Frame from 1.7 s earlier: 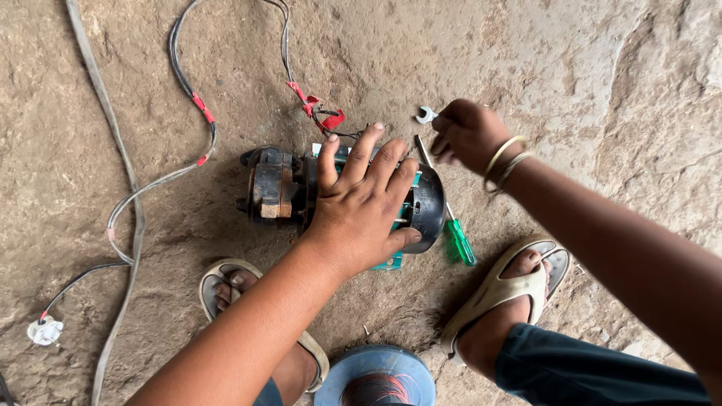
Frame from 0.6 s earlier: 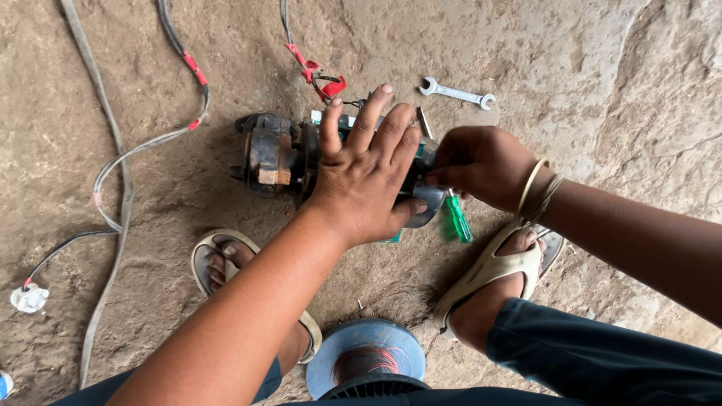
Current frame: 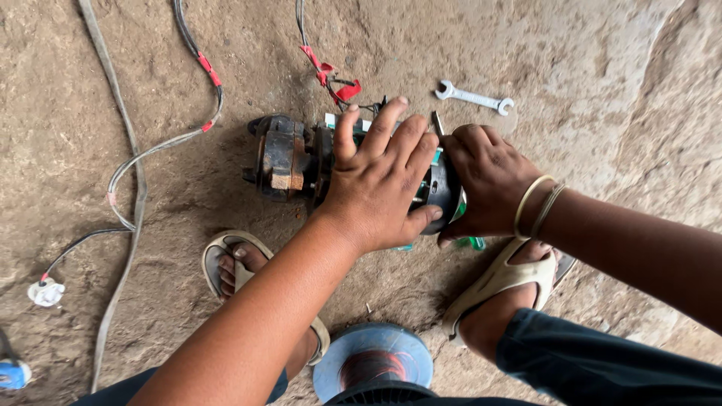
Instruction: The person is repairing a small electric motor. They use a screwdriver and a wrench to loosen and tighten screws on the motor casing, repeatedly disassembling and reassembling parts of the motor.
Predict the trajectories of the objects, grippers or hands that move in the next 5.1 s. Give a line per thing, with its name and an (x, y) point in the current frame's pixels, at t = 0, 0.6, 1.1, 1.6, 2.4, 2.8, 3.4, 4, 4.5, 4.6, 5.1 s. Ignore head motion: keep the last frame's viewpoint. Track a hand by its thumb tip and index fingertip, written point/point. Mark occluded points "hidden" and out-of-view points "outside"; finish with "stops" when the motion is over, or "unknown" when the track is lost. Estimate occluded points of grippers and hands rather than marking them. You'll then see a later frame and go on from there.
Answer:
teal electric pump motor with black fan cover: (355, 171) (361, 174) (366, 173) (368, 180) (369, 176) (367, 171) (364, 166) (362, 162) (364, 158) stops
left hand: (434, 212)/(425, 134) (415, 218)/(451, 171) (426, 215)/(446, 200) (426, 245)/(416, 237) (425, 237)/(406, 235) (423, 236)/(412, 229) (432, 228)/(405, 242) (422, 231)/(410, 236) (429, 231)/(412, 237) (426, 232)/(413, 236) (423, 236)/(412, 235)
right hand: (444, 240)/(444, 135) (426, 231)/(442, 145) (432, 227)/(444, 156) (435, 233)/(454, 143) (471, 179)/(457, 168) (462, 188)/(449, 175) (459, 187)/(449, 177) (465, 180)/(452, 169) (461, 183)/(452, 168) (461, 181)/(452, 167) (460, 173)/(457, 168)

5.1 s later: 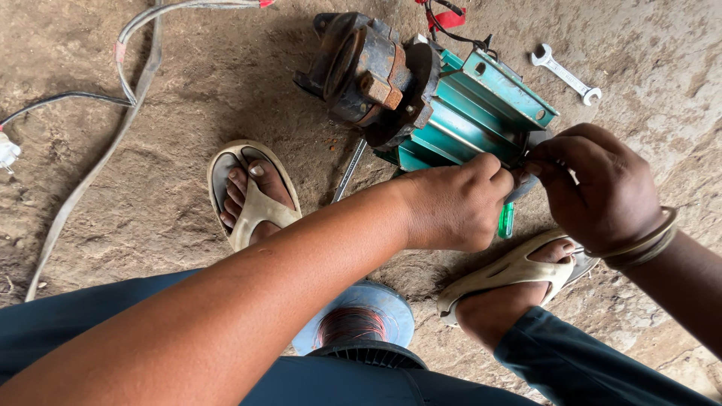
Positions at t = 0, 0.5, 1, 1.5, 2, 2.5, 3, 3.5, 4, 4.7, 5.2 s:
teal electric pump motor with black fan cover: (434, 107) (430, 107) (448, 116) (459, 89) (470, 33) (450, 36) (455, 105) (453, 94) (436, 98) (499, 12) (497, 14)
left hand: (469, 216)/(457, 211) (473, 208)/(450, 207) (491, 203)/(478, 197) (540, 155)/(556, 141) (489, 112)/(569, 32) (458, 127)/(462, 77) (472, 153)/(461, 165) (477, 148)/(464, 157) (488, 149)/(471, 160) (530, 58)/(551, 29) (584, 23)/(570, 26)
right hand: (541, 161)/(539, 154) (528, 156)/(535, 162) (562, 136)/(565, 133) (570, 39)/(569, 45) outside outside (549, 61)/(552, 55) outside (525, 59)/(498, 77) (600, 58)/outside (541, 116)/outside

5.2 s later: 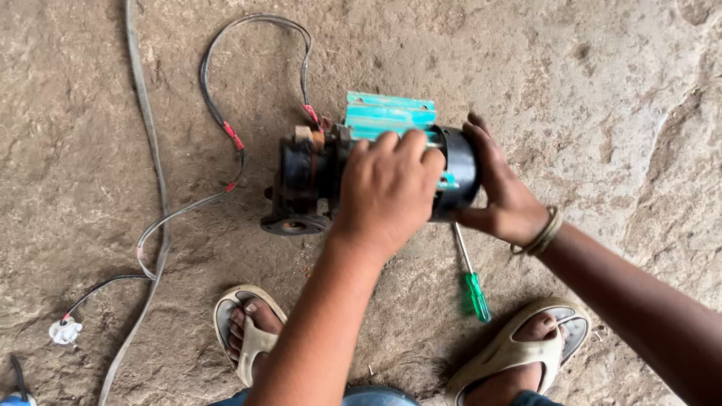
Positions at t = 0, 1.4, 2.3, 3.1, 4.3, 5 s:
teal electric pump motor with black fan cover: (378, 167) (378, 119) (353, 182) (353, 190) (353, 159) (355, 158)
green-handled screwdriver: (468, 268) (468, 268) (468, 268) (468, 268) (472, 328) (451, 309)
left hand: (430, 163)/(423, 166) (255, 147)/(274, 161) (295, 163)/(261, 193) (304, 160)/(259, 166) (398, 183)/(427, 143) (411, 180)/(429, 145)
right hand: (445, 218)/(468, 121) (441, 154)/(482, 48) (440, 114)/(427, 152) (476, 139)/(463, 157) (489, 370)/(489, 333) (467, 344)/(466, 309)

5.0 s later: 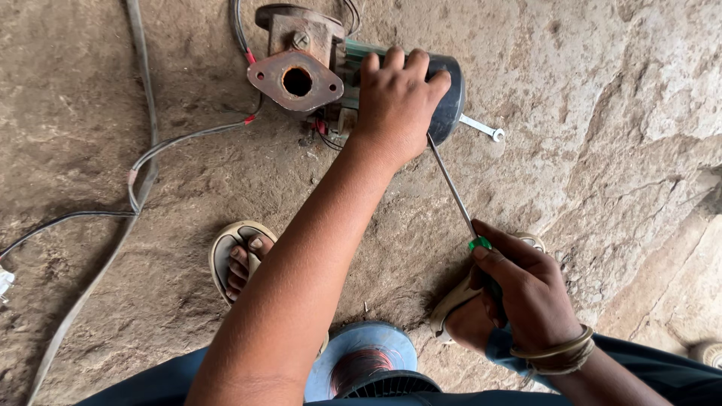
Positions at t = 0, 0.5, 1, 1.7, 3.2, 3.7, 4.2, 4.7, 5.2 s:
teal electric pump motor with black fan cover: (359, 85) (359, 84) (360, 78) (362, 79) (350, 153) (356, 156) (359, 158) (356, 153) (366, 153)
green-handled screwdriver: (468, 223) (466, 222) (465, 219) (467, 200) (469, 208) stops
left hand: (415, 112)/(439, 74) (410, 108)/(439, 73) (418, 108)/(440, 72) (416, 125)/(445, 67) (361, 224)/(360, 227) (367, 226)/(370, 226) (372, 226)/(372, 226) (380, 221)/(379, 226) (404, 147)/(389, 85)
right hand: (483, 252)/(473, 227) (480, 251)/(469, 225) (472, 244)/(465, 216) (473, 231)/(469, 191) (435, 119)/(416, 109) (421, 152)/(417, 113) (428, 168)/(423, 110) (423, 189)/(417, 85) (422, 193)/(422, 100)

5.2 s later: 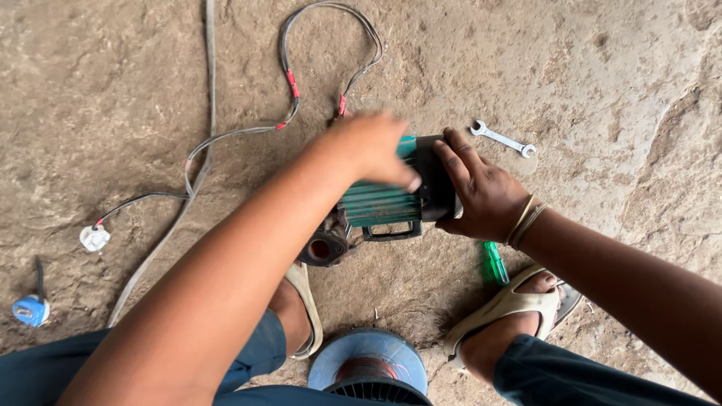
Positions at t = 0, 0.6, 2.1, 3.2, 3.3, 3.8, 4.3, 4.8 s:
teal electric pump motor with black fan cover: (381, 189) (388, 198) (412, 178) (411, 183) (409, 185) (441, 175) (457, 168) (418, 172)
small metal screw: (459, 135) (459, 135) (459, 135) (459, 135) (459, 135) (469, 136) (476, 137) (483, 144)
left hand: (415, 187)/(408, 128) (431, 167)/(387, 154) (456, 149)/(438, 133) (490, 214)/(493, 150) (491, 220)/(496, 154) (487, 204)/(488, 141) (486, 193)/(480, 128) (475, 198)/(464, 126)
right hand: (438, 231)/(440, 143) (464, 155)/(438, 206) (482, 146)/(472, 118) (489, 192)/(479, 141) (490, 202)/(479, 141) (516, 160)/(503, 155) (491, 163)/(472, 157) (479, 140)/(479, 140)

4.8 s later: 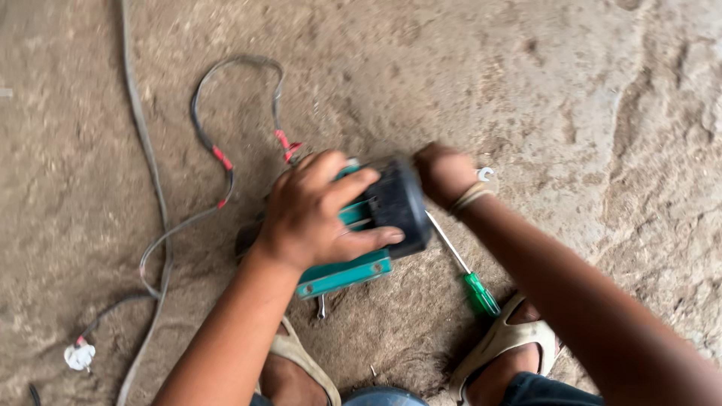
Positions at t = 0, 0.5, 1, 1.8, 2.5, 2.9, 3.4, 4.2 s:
teal electric pump motor with black fan cover: (336, 226) (341, 227) (342, 230) (347, 226) stops
small metal screw: (421, 169) (420, 184) hidden hidden hidden hidden hidden hidden
left hand: (397, 238)/(370, 173) (418, 248)/(393, 203) (417, 239)/(395, 197) (422, 227)/(406, 192) (421, 219)/(411, 187) (424, 219)/(411, 185) (422, 223)/(408, 189) (421, 223)/(409, 191)
right hand: (422, 163)/(423, 163) (431, 189)/(421, 178) (422, 220)/(412, 214) (432, 218)/(419, 215) (433, 217)/(423, 212) (428, 209)/(437, 206) (427, 217)/(436, 209) (420, 213)/(432, 205)

